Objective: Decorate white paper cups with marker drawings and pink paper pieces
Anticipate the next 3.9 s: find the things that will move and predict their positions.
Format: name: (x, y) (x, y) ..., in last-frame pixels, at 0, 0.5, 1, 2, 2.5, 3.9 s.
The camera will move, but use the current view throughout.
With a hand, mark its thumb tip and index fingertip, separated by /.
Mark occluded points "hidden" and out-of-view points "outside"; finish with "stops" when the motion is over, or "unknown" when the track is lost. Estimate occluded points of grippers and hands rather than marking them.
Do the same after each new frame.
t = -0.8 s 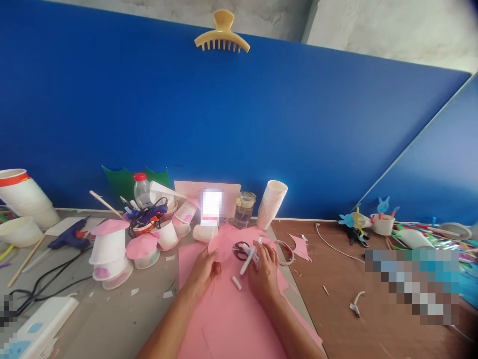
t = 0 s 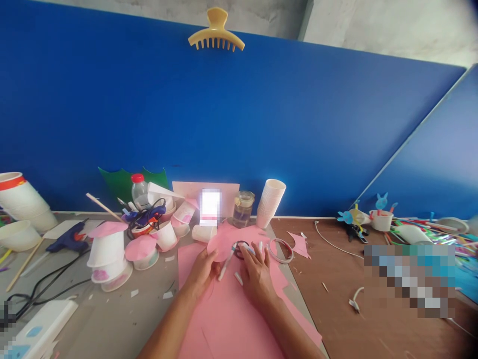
white marker with teal band: (226, 265) (226, 265) (226, 265) (226, 265) (226, 265) (232, 253)
right hand: (249, 266)/(239, 246) (256, 260)/(251, 246) (244, 269)/(239, 272) (244, 266)/(236, 263) (243, 266)/(237, 266) (259, 254)/(252, 246)

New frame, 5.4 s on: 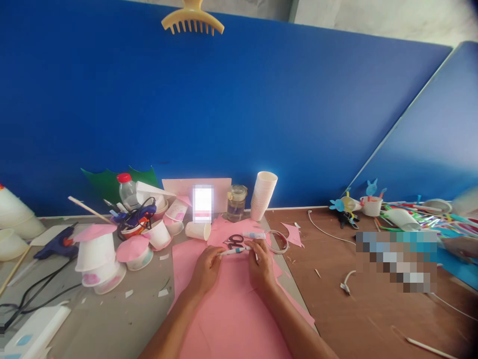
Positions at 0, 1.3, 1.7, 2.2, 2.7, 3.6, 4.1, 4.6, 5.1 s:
white marker with teal band: (232, 252) (211, 267) (208, 271) (207, 273) (234, 239) (212, 272) stops
pink paper circle: hidden hidden hidden hidden hidden hidden (231, 247) (240, 238) (241, 239)
left hand: (220, 255)/(226, 251) (209, 257)/(217, 252) (207, 257)/(214, 250) (205, 254)/(211, 247) (211, 257)/(215, 246) (215, 263)/(221, 262) (201, 248)/(197, 228) stops
right hand: (253, 249)/(243, 242) (235, 261)/(226, 262) (233, 261)/(225, 261) (229, 260)/(222, 259) (255, 244)/(250, 239) (230, 259)/(226, 246) (240, 252)/(236, 244) (248, 247)/(247, 236) (248, 246)/(248, 236)

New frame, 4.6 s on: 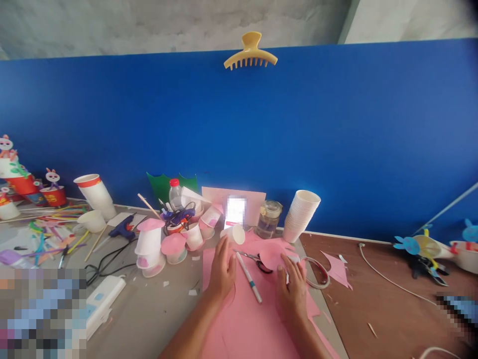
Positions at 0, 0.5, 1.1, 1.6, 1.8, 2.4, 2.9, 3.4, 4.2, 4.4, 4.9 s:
white paper cup: (234, 235) (236, 241) (236, 244) (236, 242) (237, 242) (234, 242) (258, 270) (259, 279) (256, 278) stops
left hand: (231, 255)/(229, 236) (231, 259)/(231, 238) (228, 258)/(229, 243) (235, 263)/(237, 241) (238, 268)/(246, 247) (233, 259)/(236, 247) (254, 283)/(249, 255) (266, 293)/(256, 258) (267, 292)/(251, 251) (267, 291)/(259, 262) (264, 290)/(257, 264)
right hand: (280, 268)/(279, 256) (280, 268)/(280, 256) (279, 269)/(277, 256) (280, 271)/(279, 258) (279, 270)/(278, 257) (281, 269)/(280, 256) (286, 271)/(286, 255) (277, 272)/(280, 257) (275, 273)/(276, 257) (274, 275)/(276, 257) (279, 278)/(276, 263)

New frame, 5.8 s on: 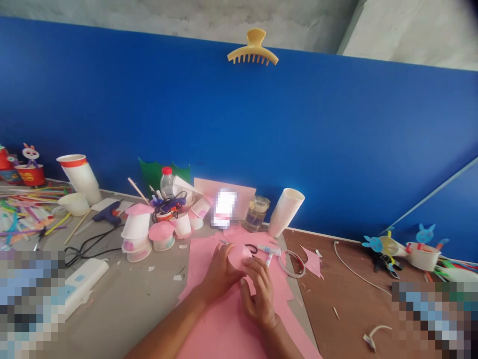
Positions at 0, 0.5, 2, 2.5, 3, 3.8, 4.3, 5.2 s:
pink paper circle: (240, 256) (241, 259) (239, 253) (241, 248) (244, 241) (248, 252) (245, 255) (219, 232)
white paper cup: hidden hidden (236, 260) (239, 262) (240, 259) (243, 270) (238, 267) (222, 248)
left hand: (245, 270)/(235, 246) (247, 275)/(239, 250) (246, 269)/(240, 254) (241, 270)/(236, 247) (245, 273)/(241, 249) (248, 280)/(248, 252) (246, 276)/(239, 246) (225, 242)/(219, 237)

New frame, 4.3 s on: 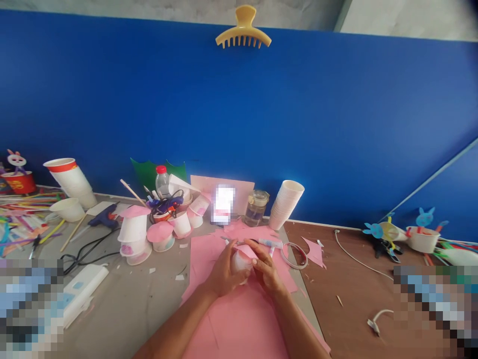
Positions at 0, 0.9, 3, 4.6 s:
pink paper circle: (246, 250) (219, 229) (240, 248) (230, 249)
white paper cup: (240, 263) (224, 246) (240, 271) (240, 296)
pale blue glue pen: (273, 243) (271, 243) (277, 243) (252, 245)
left hand: (249, 271)/(239, 242) (225, 239)/(219, 235) (231, 248)/(234, 252) (231, 247)/(231, 239)
right hand: (252, 258)/(247, 241) (279, 246)/(276, 237) (284, 245)/(283, 234) (256, 246)/(257, 239)

